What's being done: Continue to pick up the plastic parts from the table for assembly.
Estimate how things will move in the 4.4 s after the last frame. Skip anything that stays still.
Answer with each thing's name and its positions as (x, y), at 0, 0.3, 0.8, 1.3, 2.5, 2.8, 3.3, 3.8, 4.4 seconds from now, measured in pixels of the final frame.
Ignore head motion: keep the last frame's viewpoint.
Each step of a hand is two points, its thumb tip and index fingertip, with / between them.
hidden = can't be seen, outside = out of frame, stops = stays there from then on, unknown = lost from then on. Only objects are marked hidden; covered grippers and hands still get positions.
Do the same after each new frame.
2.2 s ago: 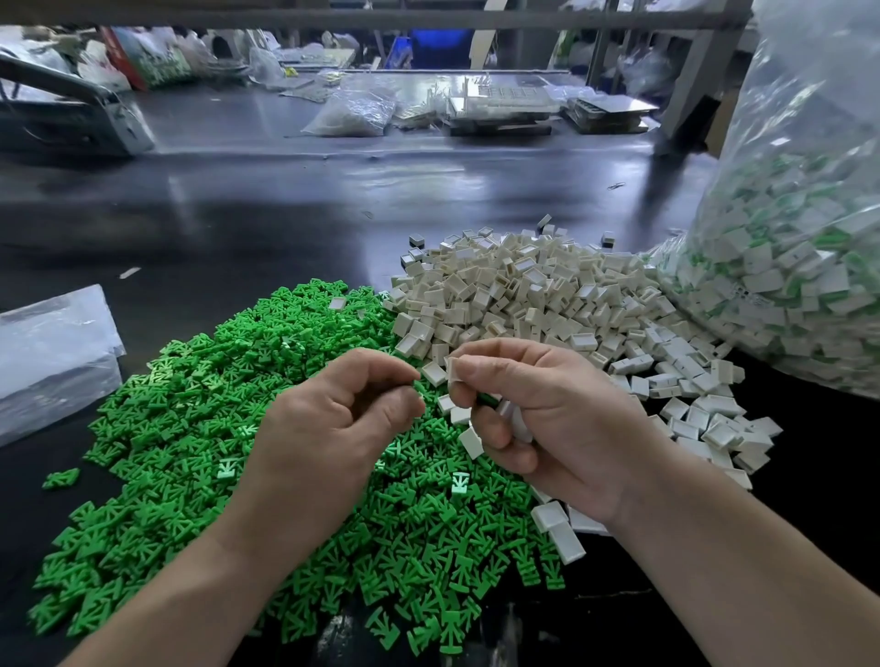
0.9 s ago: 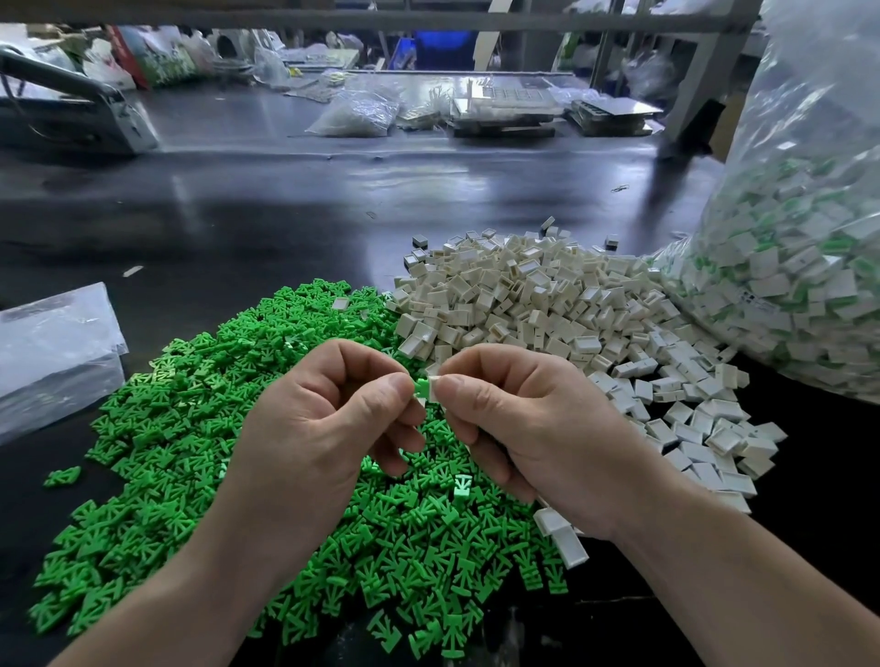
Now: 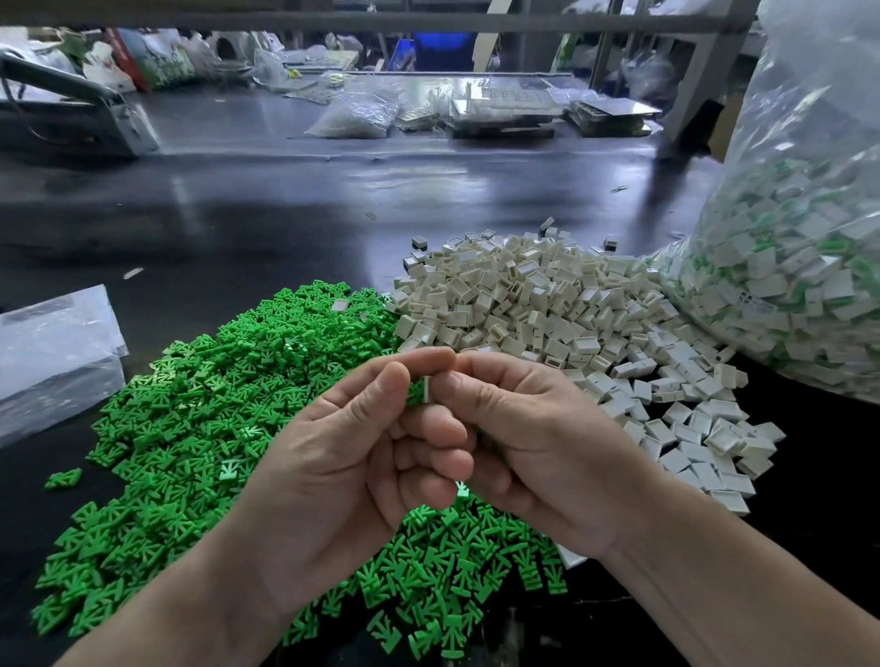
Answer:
bunch of white and green assembled parts: hidden hidden hidden (531, 415) (525, 404) (528, 408) (514, 427) (504, 436) (494, 439)
white plastic housing: (428, 389) (418, 400) (464, 384) (512, 367) hidden hidden hidden hidden hidden
green plastic clip: (415, 392) (411, 403) (454, 378) (499, 352) hidden hidden hidden hidden hidden
white plastic housing: hidden hidden hidden (420, 408) (475, 362) (480, 365) (456, 380) (441, 391) (432, 388)
green plastic clip: hidden hidden hidden hidden hidden hidden (417, 389) (394, 377) (419, 385)
left hand: (412, 377)/(460, 358) (417, 385)/(450, 373) (426, 398)/(451, 375) (366, 349)/(381, 340) (486, 516)/(454, 432) (475, 498)/(465, 476) (434, 410)/(412, 390) (421, 406)/(410, 369) (412, 391)/(414, 386)
right hand: (437, 381)/(430, 404) (425, 395)/(406, 416) (425, 392)/(393, 398) (492, 350)/(494, 360) (472, 362)/(483, 369) (473, 362)/(482, 373) (451, 379)/(458, 384) (438, 390)/(442, 397) (429, 382)/(436, 399)

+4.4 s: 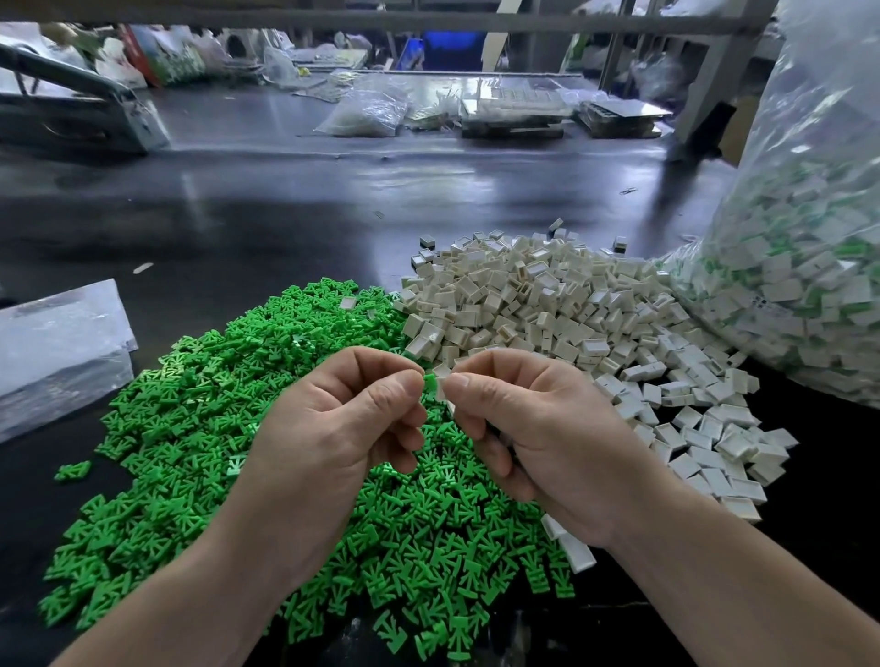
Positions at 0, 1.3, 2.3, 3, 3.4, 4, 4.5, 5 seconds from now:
bunch of white and green assembled parts: (503, 440) hidden (564, 388) (544, 402) (507, 443) (533, 417) (532, 425) (521, 435)
white plastic housing: (443, 388) (435, 409) hidden hidden hidden hidden hidden hidden
white plastic housing: (485, 449) (485, 449) (485, 449) (456, 406) (436, 376) (489, 376) (475, 379) (461, 385)
left hand: (422, 390)/(423, 385) (434, 383)/(452, 386) (473, 458)/(489, 421) (458, 415)/(451, 412) (444, 385)/(445, 365) (423, 410)/(399, 392) (420, 446)/(423, 424) (399, 385)/(418, 381)
right hand: (439, 382)/(446, 398) (433, 392)/(432, 409) (522, 354)/(513, 328) (495, 361)/(488, 352) (451, 375)/(459, 409) (487, 370)/(451, 375) (460, 394)/(449, 369) (448, 378)/(465, 397)

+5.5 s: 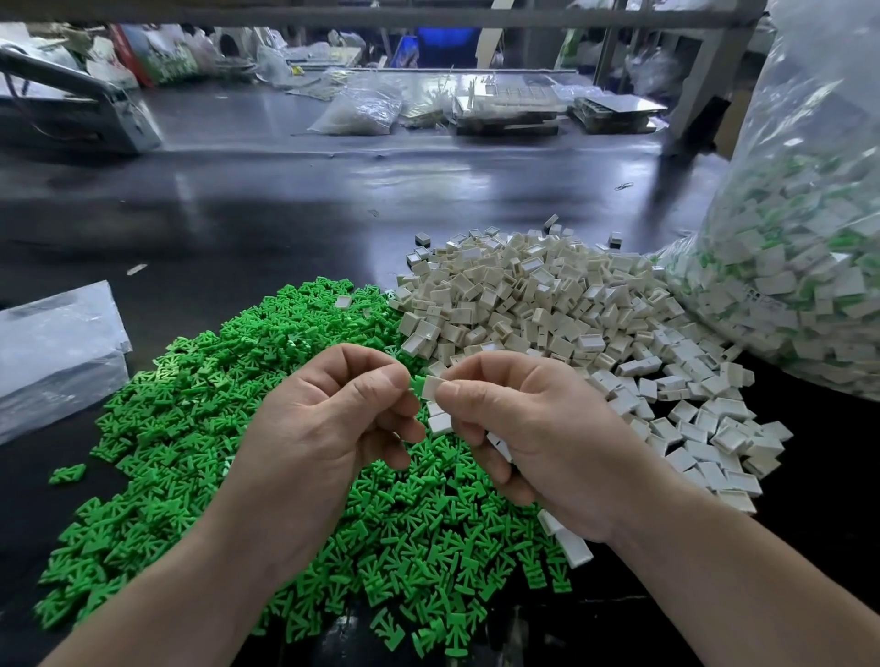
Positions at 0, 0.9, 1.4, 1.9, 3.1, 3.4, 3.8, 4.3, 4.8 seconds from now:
bunch of white and green assembled parts: (499, 446) (507, 445) (514, 440) (500, 449) (512, 426) (545, 396) (538, 385) (534, 394) (503, 451)
white plastic housing: (433, 388) (437, 390) (442, 390) (428, 393) (459, 371) (509, 361) hidden hidden hidden
green plastic clip: (415, 385) (421, 389) (426, 389) hidden (446, 368) (497, 340) hidden hidden hidden
white plastic housing: (440, 422) (440, 422) (440, 422) (440, 422) (440, 422) (440, 422) (444, 432) (442, 413) (438, 382)
left hand: (400, 382)/(408, 386) (419, 375)/(470, 364) (426, 381)/(472, 357) (430, 393)/(454, 365) (387, 372)/(403, 354) (445, 427)/(434, 382) (441, 436)/(456, 414) (448, 436)/(437, 430) (462, 394)/(439, 369)
right hand: (428, 388)/(440, 408) (444, 390)/(417, 399) (448, 379)/(429, 397) (437, 385)/(418, 399) (459, 377)/(468, 388) (502, 343)/(484, 337) (501, 346)/(509, 344) (491, 344)/(488, 346) (437, 368)/(436, 415)

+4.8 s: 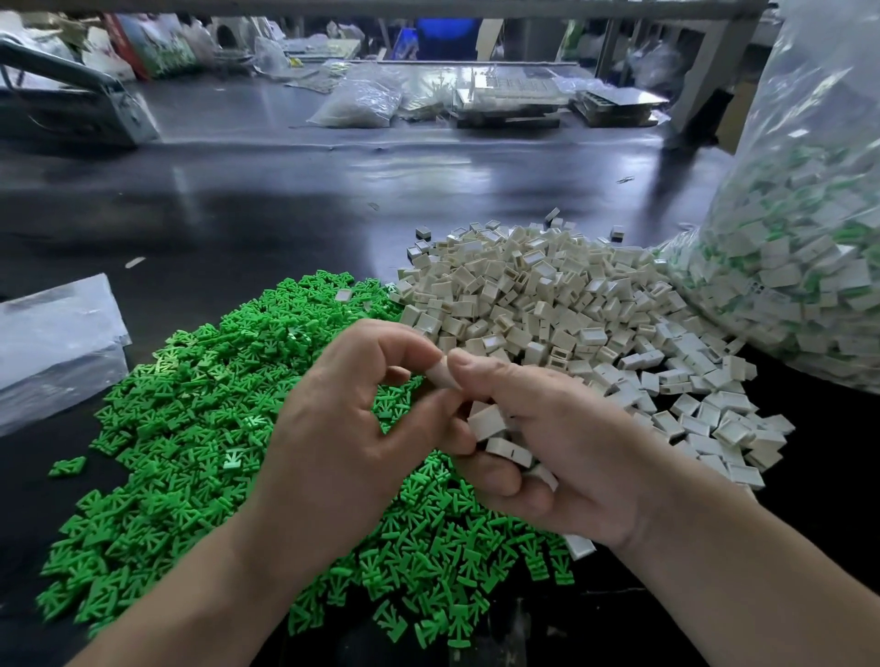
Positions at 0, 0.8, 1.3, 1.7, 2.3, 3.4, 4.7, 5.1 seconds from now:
bunch of white and green assembled parts: (506, 443) (524, 407) (524, 411) (521, 425) (506, 437) (490, 449) (526, 418) (507, 439)
white plastic housing: (441, 373) (464, 363) (475, 357) (454, 364) (438, 381) hidden hidden hidden
white plastic housing: (443, 400) (443, 400) (443, 400) (443, 400) (443, 400) hidden hidden (439, 371)
left hand: (464, 385)/(441, 361) (471, 471)/(461, 439) (447, 419)/(433, 413) (426, 387)/(419, 374) (419, 372)/(420, 375) (427, 379)/(451, 366) (434, 377)/(438, 349) (450, 371)/(444, 370)
right hand: (439, 360)/(438, 407) (474, 353)/(448, 357) (463, 354)/(449, 368) (448, 373)/(448, 375) (447, 375)/(442, 393) (429, 382)/(411, 404) (459, 375)/(478, 366) (439, 368)/(435, 396)

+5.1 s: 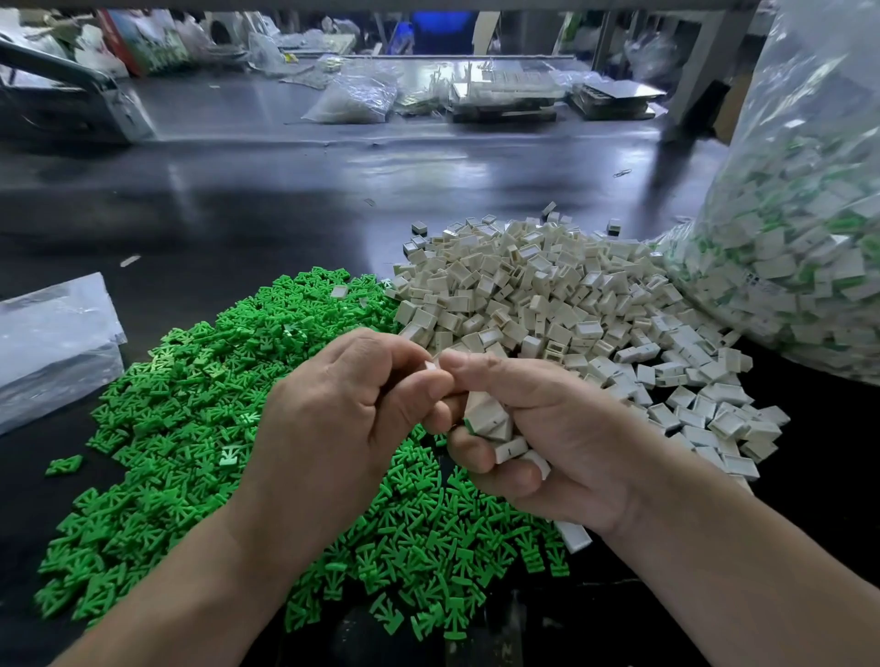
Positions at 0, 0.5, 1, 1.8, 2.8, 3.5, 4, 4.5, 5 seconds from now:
bunch of white and green assembled parts: (500, 432) (513, 422) (519, 414) (511, 418) (493, 436) (496, 442) (492, 445) (488, 440) (483, 445)
white plastic housing: (433, 366) (453, 385) (466, 364) (456, 367) (428, 372) (427, 374) (421, 381) (417, 374) (422, 369)
left hand: (444, 365)/(438, 364) (437, 373)/(445, 374) (423, 459)/(414, 454) (386, 373)/(398, 374) (402, 367)/(411, 350) (412, 353)/(458, 347) (414, 363)/(448, 357) (400, 352)/(444, 344) (408, 363)/(441, 363)
right hand: (432, 362)/(429, 390) (448, 384)/(455, 390) (465, 369)/(462, 371) (450, 372)/(452, 376) (427, 364)/(427, 379) (430, 371)/(414, 396) (427, 374)/(408, 389) (424, 366)/(406, 384) (424, 372)/(402, 385)

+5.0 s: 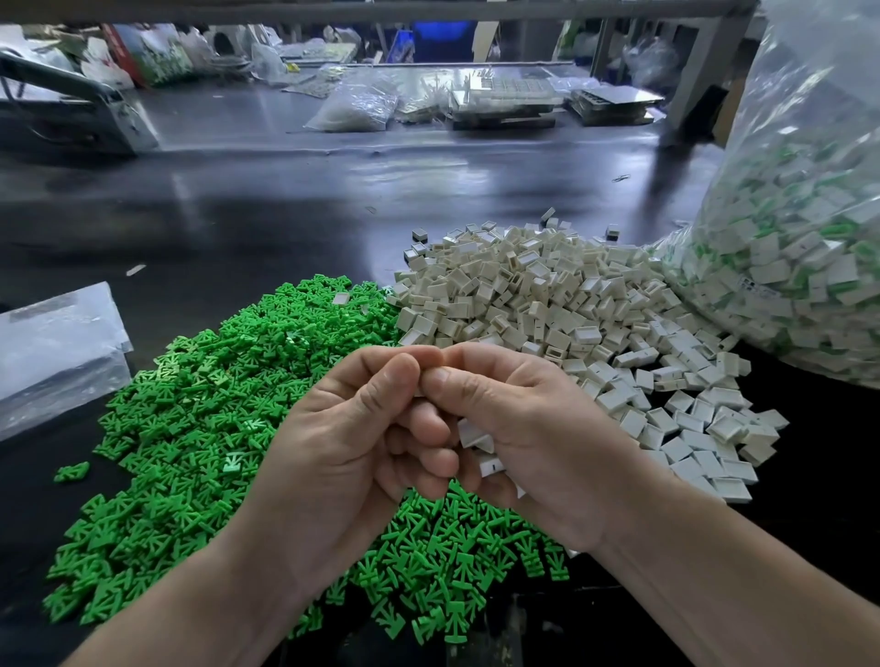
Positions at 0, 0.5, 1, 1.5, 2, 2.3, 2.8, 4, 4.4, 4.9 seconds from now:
bunch of white and green assembled parts: (481, 450) (490, 443) (498, 435) (569, 360) (538, 395) (514, 436) (492, 418) (516, 427) (505, 446) (490, 455)
white plastic housing: (421, 375) (425, 370) (447, 376) (537, 317) hidden hidden hidden hidden hidden hidden
white plastic housing: (452, 424) (452, 424) (452, 424) (452, 424) (452, 417) (432, 364) (434, 375) (452, 369) (441, 367) (426, 384)
left hand: (408, 370)/(440, 370) (419, 361)/(455, 351) (430, 387)/(431, 362) (458, 412)/(461, 352) (456, 414)/(458, 390) (420, 355)/(434, 377) (412, 361)/(436, 404) (431, 457)/(413, 445) (409, 384)/(398, 382) (396, 377)/(404, 385)
right hand: (424, 379)/(402, 391) (422, 364)/(414, 384) (442, 375)/(447, 393) (531, 300)/(515, 288) (480, 342)/(492, 345) (440, 381)/(440, 374) (411, 398)/(415, 377) (449, 366)/(450, 375) (436, 373)/(433, 387) (419, 382)/(427, 413)

